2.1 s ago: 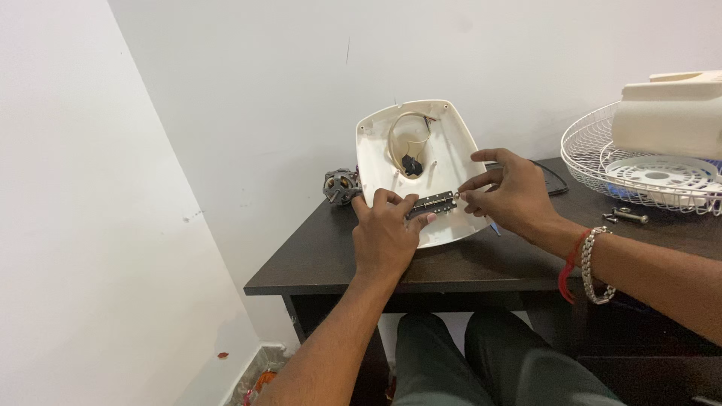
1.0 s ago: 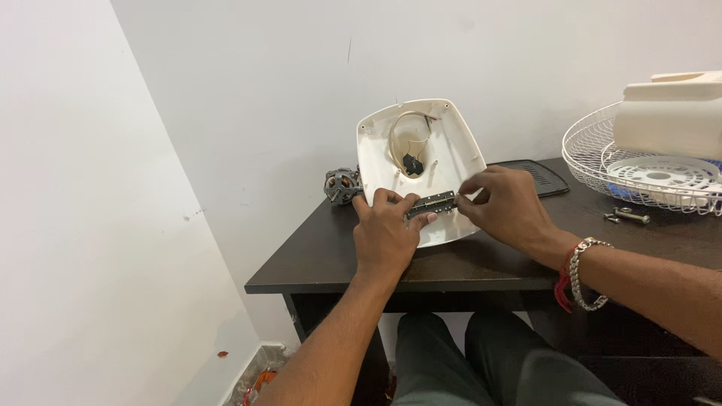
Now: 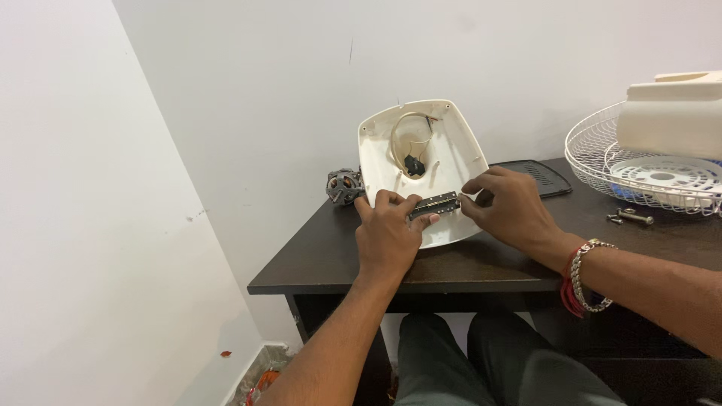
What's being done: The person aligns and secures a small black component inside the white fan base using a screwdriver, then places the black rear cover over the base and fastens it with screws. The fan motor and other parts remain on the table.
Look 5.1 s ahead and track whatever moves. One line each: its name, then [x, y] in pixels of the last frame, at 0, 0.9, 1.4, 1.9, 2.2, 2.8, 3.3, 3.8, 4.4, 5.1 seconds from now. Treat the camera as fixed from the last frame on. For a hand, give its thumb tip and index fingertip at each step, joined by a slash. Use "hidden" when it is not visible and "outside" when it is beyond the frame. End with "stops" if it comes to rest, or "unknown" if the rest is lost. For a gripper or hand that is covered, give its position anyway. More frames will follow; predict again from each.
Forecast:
small silver screw: hidden hidden hidden hidden hidden [532, 209] [490, 210] [437, 211] [403, 212] [410, 214]
left hand: [437, 221]/[419, 205] [440, 223]/[417, 206] [439, 222]/[418, 207] [439, 224]/[418, 208] [439, 223]/[419, 207] [438, 222]/[416, 206] [429, 227]/[415, 200] [427, 226]/[407, 198] [413, 224]/[407, 202] [417, 212]/[384, 163]
right hand: [463, 203]/[468, 192] [461, 199]/[465, 195] [464, 201]/[465, 194] [464, 202]/[467, 197] [462, 200]/[469, 198] [546, 197]/[535, 189] [523, 185]/[534, 188] [443, 208]/[452, 206] [415, 214]/[411, 209] [416, 215]/[423, 214]

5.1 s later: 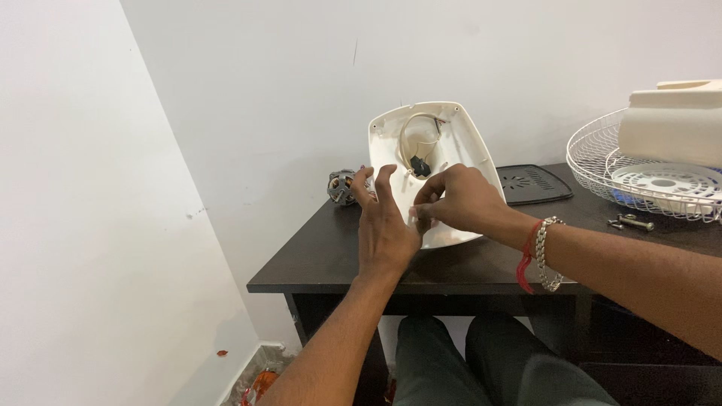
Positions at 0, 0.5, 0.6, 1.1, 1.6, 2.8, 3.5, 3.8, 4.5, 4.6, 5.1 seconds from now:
thin blue-tipped screwdriver: [498, 231] [498, 231] [498, 231] [498, 231] [498, 231] [498, 231] [498, 231] [498, 231] [498, 231] [500, 230] [542, 230]
left hand: [419, 211]/[387, 162] [422, 222]/[389, 165] [422, 223]/[389, 167] [417, 220]/[391, 169] [416, 220]/[392, 168] [419, 213]/[407, 206] [418, 211]/[412, 207] [417, 212]/[412, 210] stops
right hand: [418, 214]/[424, 214] [420, 217]/[421, 209] [420, 221]/[423, 212] [420, 215]/[424, 210] [418, 220]/[421, 210] [422, 211]/[430, 205] [422, 211]/[432, 206] [422, 213]/[431, 206] [511, 226]/[514, 220] [500, 220]/[508, 212] [536, 228]/[554, 229]

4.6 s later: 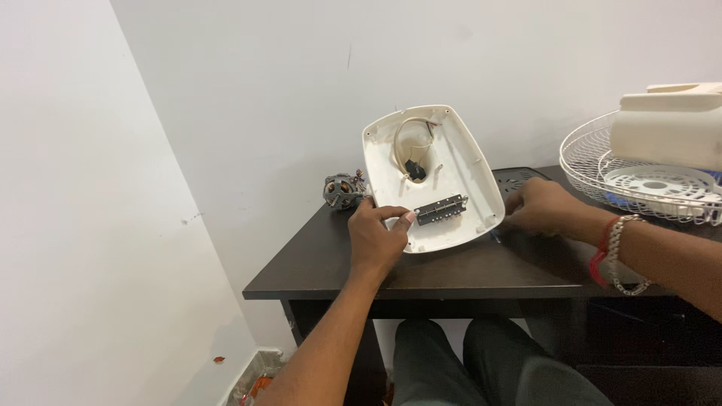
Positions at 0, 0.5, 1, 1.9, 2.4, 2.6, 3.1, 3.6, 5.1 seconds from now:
thin blue-tipped screwdriver: [496, 235] [538, 234] [503, 208] [487, 199] [482, 202] [484, 202] [484, 198] [480, 196] [468, 201]
right hand: [496, 225]/[504, 216] [532, 232]/[550, 233] [505, 202]/[499, 205] [486, 205]/[481, 195] [488, 212]/[480, 202] [487, 212]/[480, 203] [476, 202]/[477, 185] [483, 197]/[480, 189] [483, 216]/[488, 213]

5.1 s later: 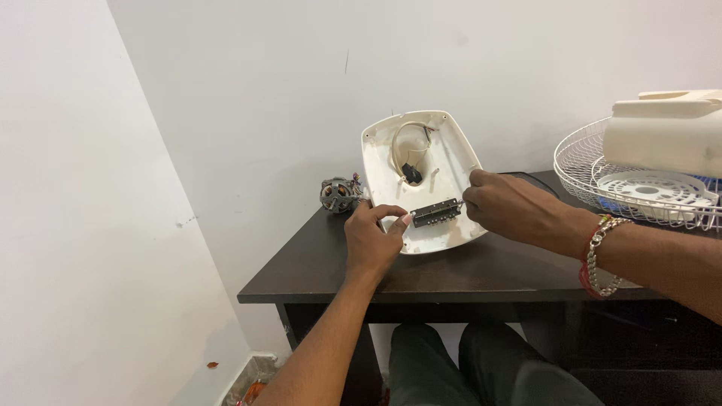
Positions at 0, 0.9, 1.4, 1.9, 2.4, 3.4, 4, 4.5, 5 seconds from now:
white plastic fan base: [429, 182] [429, 181] [428, 182] [429, 181] [431, 181] [441, 180] stops
black switch block: [435, 213] [436, 212] [426, 217] [421, 218] [428, 218] [443, 216] hidden hidden [450, 214]
thin blue-tipped screwdriver: [465, 203] [469, 202] [437, 210] [430, 214] [428, 214] [449, 214] [450, 212] [447, 213] [452, 209]
left hand: [409, 220]/[404, 214] [410, 218]/[403, 213] [409, 220]/[404, 214] [410, 220]/[404, 217] [416, 226]/[407, 211] [420, 228]/[375, 171] [428, 231]/[389, 178] stops
right hand: [480, 218]/[484, 216] [469, 198]/[471, 208] [435, 219]/[431, 209] [425, 221]/[426, 218] [422, 222]/[423, 217] [452, 209]/[454, 221] [445, 220]/[452, 219] [448, 212]/[467, 216] [457, 205]/[465, 222]

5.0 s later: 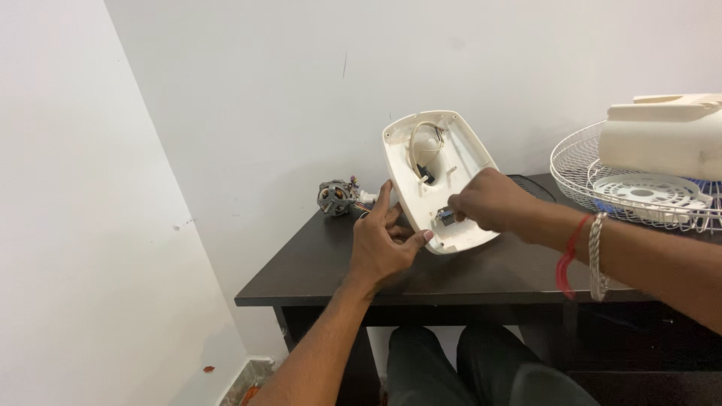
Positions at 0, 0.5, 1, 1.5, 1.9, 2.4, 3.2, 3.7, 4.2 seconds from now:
left hand: [429, 231]/[388, 178] [429, 232]/[387, 181] [432, 234]/[412, 194] [427, 236]/[414, 205] [425, 239]/[409, 211] [425, 238]/[412, 209] stops
right hand: [455, 207]/[464, 224] [447, 223]/[455, 217] [447, 217]/[463, 225] [451, 224]/[467, 228] [453, 209]/[457, 224] [449, 225]/[457, 222] [445, 220]/[464, 223] [452, 225]/[469, 226] [453, 227]/[456, 222]

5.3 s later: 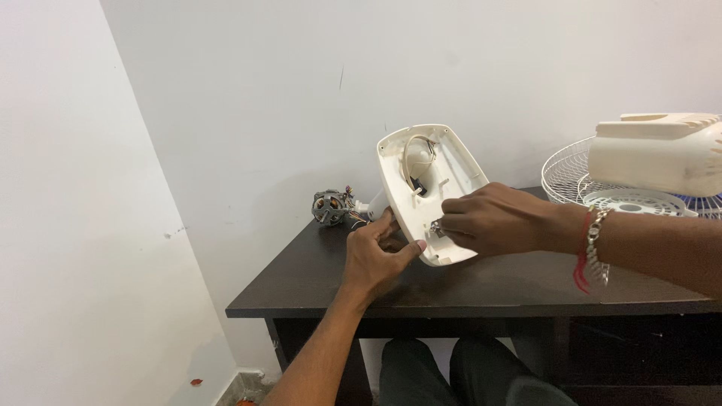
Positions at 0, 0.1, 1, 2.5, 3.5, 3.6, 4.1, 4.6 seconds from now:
black switch block: hidden [440, 226] [434, 235] [425, 235] [421, 237] [422, 237] [425, 234] [440, 234]
thin blue-tipped screwdriver: [443, 228] [446, 226] [444, 231] [428, 231] [437, 235] [435, 233] [431, 231] [447, 231]
left hand: [423, 244]/[403, 215] [422, 241]/[403, 212] [405, 243]/[387, 215] [401, 233]/[359, 182] [385, 235]/[362, 195] [387, 236]/[364, 195] [395, 230]/[386, 214] [412, 238]/[408, 224]
right hand: [447, 237]/[441, 229] [459, 235]/[440, 224] [438, 237]/[428, 226] [430, 232]/[413, 228] [427, 242]/[418, 235] [424, 240]/[415, 230] [428, 237]/[426, 232] [455, 236]/[458, 238]

